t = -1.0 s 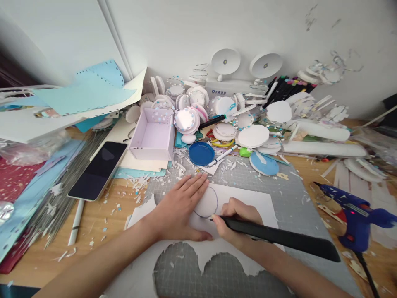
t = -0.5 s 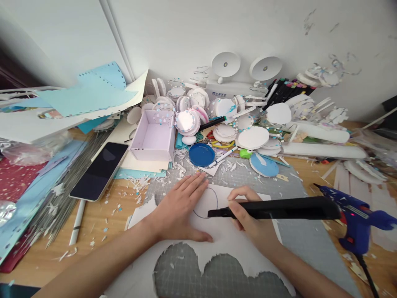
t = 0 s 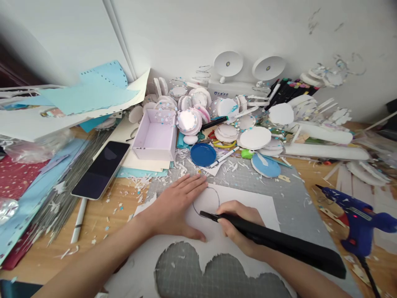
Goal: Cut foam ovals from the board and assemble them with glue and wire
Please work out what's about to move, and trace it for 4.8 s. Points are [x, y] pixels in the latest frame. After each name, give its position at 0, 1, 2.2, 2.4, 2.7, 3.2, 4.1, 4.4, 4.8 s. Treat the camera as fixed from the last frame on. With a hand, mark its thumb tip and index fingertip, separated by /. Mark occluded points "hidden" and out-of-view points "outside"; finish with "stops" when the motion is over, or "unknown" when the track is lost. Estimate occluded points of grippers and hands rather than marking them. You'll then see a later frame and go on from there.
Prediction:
black utility knife: [273, 238] [280, 262] [284, 244] [268, 248] [264, 251] [298, 249] [279, 251] [279, 254] [310, 250]
white foam board with cutouts: [202, 244] [203, 245] [210, 233] [210, 234] [210, 235] [205, 245] stops
left hand: [204, 240]/[210, 185] [204, 242]/[211, 186] [213, 238]/[219, 190] [213, 237]/[219, 192] [215, 238]/[220, 192] [210, 246]/[222, 204] [211, 246]/[220, 205] [209, 245]/[219, 203] [210, 247]/[221, 209]
right hand: [221, 219]/[219, 218] [221, 233]/[212, 233] [229, 202]/[234, 207] [228, 205]/[231, 213] [228, 210]/[237, 226] [244, 206]/[246, 211] [233, 206]/[233, 213] [232, 212]/[239, 223] [247, 205]/[249, 208]

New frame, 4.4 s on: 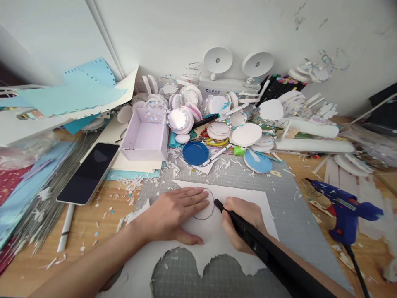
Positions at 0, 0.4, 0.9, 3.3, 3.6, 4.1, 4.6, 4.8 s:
black utility knife: [268, 250] [298, 244] [279, 244] [284, 251] [286, 250] [281, 256] [280, 220] [279, 218]
left hand: [201, 245]/[211, 202] [202, 246]/[213, 208] [202, 248]/[211, 208] [233, 255]/[225, 224] [233, 255]/[226, 225] [233, 254]/[228, 224] [232, 255]/[224, 227] [232, 255]/[223, 226]
right hand: [223, 210]/[230, 221] [238, 202]/[239, 206] [226, 204]/[226, 208] [231, 212]/[230, 216] [232, 211]/[231, 215] [225, 214]/[230, 219] [227, 201]/[230, 201] [227, 203]/[228, 201]

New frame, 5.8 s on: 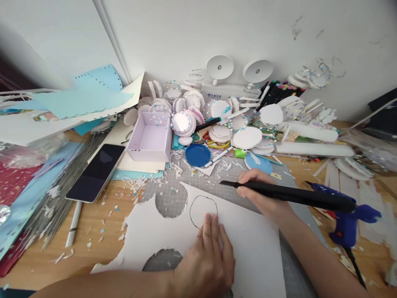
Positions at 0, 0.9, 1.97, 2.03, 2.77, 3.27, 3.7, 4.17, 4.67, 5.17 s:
black utility knife: [288, 194] [255, 198] [260, 195] [262, 192] [267, 194] [321, 211] [275, 237] [255, 246] [241, 257] [235, 266]
white foam board with cutouts: [193, 245] [193, 245] [193, 245] [193, 245] [193, 245] [196, 250] [216, 242] stops
right hand: [239, 189]/[241, 186] [217, 190]/[214, 187] [221, 190]/[227, 187] [223, 189]/[229, 186] [235, 180]/[237, 183] [251, 196]/[251, 188] [218, 207]/[225, 207] [211, 211]/[216, 214] [202, 215]/[213, 222] [204, 227]/[214, 238]

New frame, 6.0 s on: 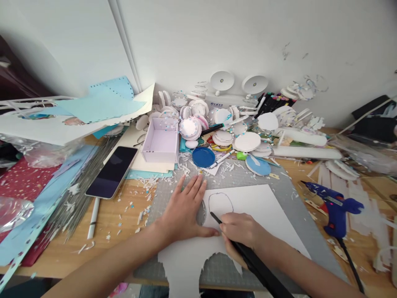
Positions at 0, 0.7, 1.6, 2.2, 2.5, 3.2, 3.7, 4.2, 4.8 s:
black utility knife: [251, 258] [298, 239] [235, 255] [241, 260] [252, 264] [307, 255] [287, 246] [262, 252] [266, 258]
white foam board with cutouts: [226, 235] [211, 243] [213, 241] [214, 240] [214, 241] [213, 242] [220, 234] stops
left hand: [220, 235]/[208, 183] [213, 239]/[218, 192] unknown
right hand: [227, 237]/[234, 244] [248, 211]/[249, 206] [214, 230]/[219, 238] [217, 237]/[225, 247] [227, 243]/[233, 252] [255, 222]/[256, 221] [239, 211]/[242, 211] [232, 216]/[241, 225] [231, 226]/[239, 230]

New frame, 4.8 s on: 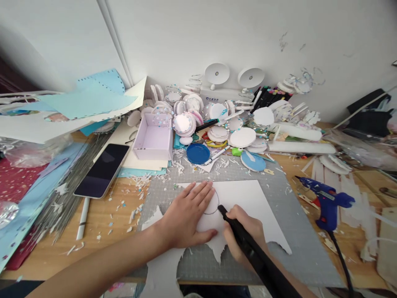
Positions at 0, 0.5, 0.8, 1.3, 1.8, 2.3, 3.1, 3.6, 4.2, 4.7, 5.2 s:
black utility knife: [257, 254] [295, 215] [264, 200] [261, 212] [263, 218] [264, 217] [263, 226] [265, 203] [264, 217] [263, 206] [270, 205]
white foam board with cutouts: [211, 231] [196, 238] stops
left hand: [219, 234]/[218, 191] [203, 245]/[220, 201] [213, 244]/[212, 187] [212, 240]/[212, 186] stops
right hand: [224, 223]/[232, 227] [251, 205]/[247, 196] [227, 202]/[224, 209] [216, 210]/[218, 212] [216, 214]/[219, 214] [218, 209]/[225, 218] [215, 222]/[224, 225] [223, 205]/[232, 209] [220, 219]/[227, 219] [224, 211]/[232, 215] [229, 200]/[229, 210]

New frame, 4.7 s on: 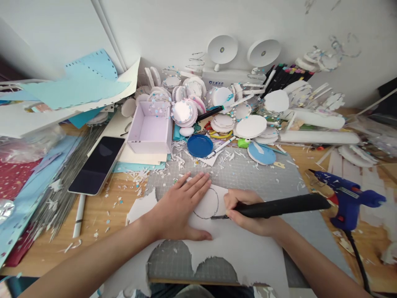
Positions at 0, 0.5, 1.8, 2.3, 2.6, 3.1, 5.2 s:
black utility knife: [274, 208] [284, 208] [289, 210] [289, 198] [282, 202] [247, 173] hidden
right hand: [227, 211]/[237, 215] [234, 199]/[233, 210] [236, 198]/[235, 212] [242, 181]/[240, 181] [241, 183]/[235, 182] [212, 175]/[216, 169] unknown

